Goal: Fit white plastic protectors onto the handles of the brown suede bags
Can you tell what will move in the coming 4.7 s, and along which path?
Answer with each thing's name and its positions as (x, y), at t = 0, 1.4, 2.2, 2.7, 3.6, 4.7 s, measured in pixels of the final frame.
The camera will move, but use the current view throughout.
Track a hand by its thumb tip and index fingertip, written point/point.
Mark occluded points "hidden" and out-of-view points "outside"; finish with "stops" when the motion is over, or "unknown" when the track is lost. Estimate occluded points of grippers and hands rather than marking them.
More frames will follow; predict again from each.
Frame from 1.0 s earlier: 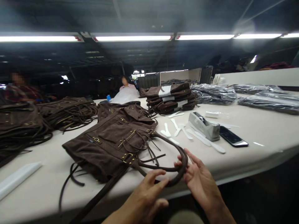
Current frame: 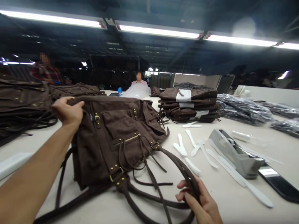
brown suede bag: (116, 134) (125, 130) (121, 133) (120, 136) (131, 140) (137, 151)
white plastic handle protector: (207, 156) (206, 143) outside (162, 212) (159, 205) (159, 207)
left hand: (85, 103)/(72, 102) (191, 188)/(191, 201) (186, 196)/(189, 217) (156, 212)/outside (155, 210)/(158, 209) (154, 200)/(155, 200)

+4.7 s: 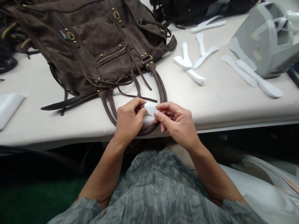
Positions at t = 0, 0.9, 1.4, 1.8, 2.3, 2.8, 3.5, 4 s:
brown suede bag: (98, 44) (78, 28) (90, 28) (116, 33) (105, 24) (91, 21) (95, 17) (96, 9)
white plastic handle protector: (151, 110) (141, 111) (141, 109) (149, 107) (146, 106) (147, 114) (153, 125) (151, 126)
left hand: (147, 107)/(148, 107) (139, 108)/(142, 111) (139, 110)/(142, 111) (142, 107)/(150, 104) (143, 108)/(148, 106) (146, 114)/(145, 112) (154, 125)/(149, 137) (145, 121)/(142, 135)
right hand: (154, 111)/(153, 111) (143, 110)/(147, 115) (144, 109)/(148, 113) (143, 105)/(149, 107) (147, 106)/(149, 109) (148, 112)/(148, 114) (155, 122)/(155, 131) (154, 121)/(159, 135)

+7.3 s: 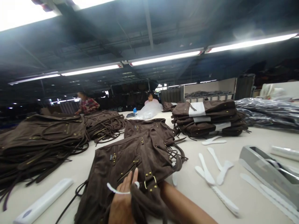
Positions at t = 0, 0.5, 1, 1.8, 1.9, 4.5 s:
brown suede bag: (131, 168) (138, 144) (142, 128) (143, 133) (144, 132) (150, 135)
white plastic handle protector: (122, 190) (136, 150) (144, 130) (139, 189) (139, 191) hidden

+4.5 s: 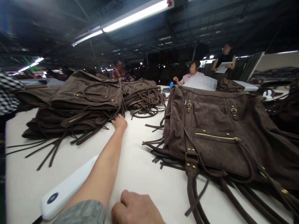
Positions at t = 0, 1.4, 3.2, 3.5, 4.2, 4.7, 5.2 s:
brown suede bag: (89, 92) (93, 111) (275, 94) (289, 132) hidden hidden hidden
left hand: (125, 119)/(122, 116) (141, 122)/(135, 118) unknown
right hand: (119, 223)/(118, 219) (120, 210)/(113, 208) unknown

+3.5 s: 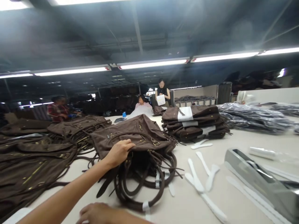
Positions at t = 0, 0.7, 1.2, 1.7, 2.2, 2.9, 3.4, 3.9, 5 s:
brown suede bag: (133, 137) (134, 185) (134, 174) (119, 174) (119, 160) outside hidden hidden (145, 173)
left hand: (129, 149)/(137, 148) (152, 204)/(154, 193) (128, 181)/(123, 174) (99, 113)/(102, 113) (87, 93)/(92, 96) (141, 145)/(142, 147) outside outside (171, 193)/(180, 191)
right hand: outside (163, 191)/(158, 183) (165, 175)/(167, 173) (161, 155)/(166, 150) (157, 139)/(156, 140) (215, 190)/(210, 177) outside outside (219, 181)/(210, 176)

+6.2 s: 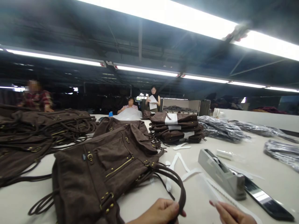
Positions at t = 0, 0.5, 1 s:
brown suede bag: (107, 169) (110, 171) (113, 173)
white plastic handle protector: (207, 189) (150, 203) (167, 208)
right hand: (213, 199)/(209, 199) (166, 218)/(156, 223) (175, 223)/outside

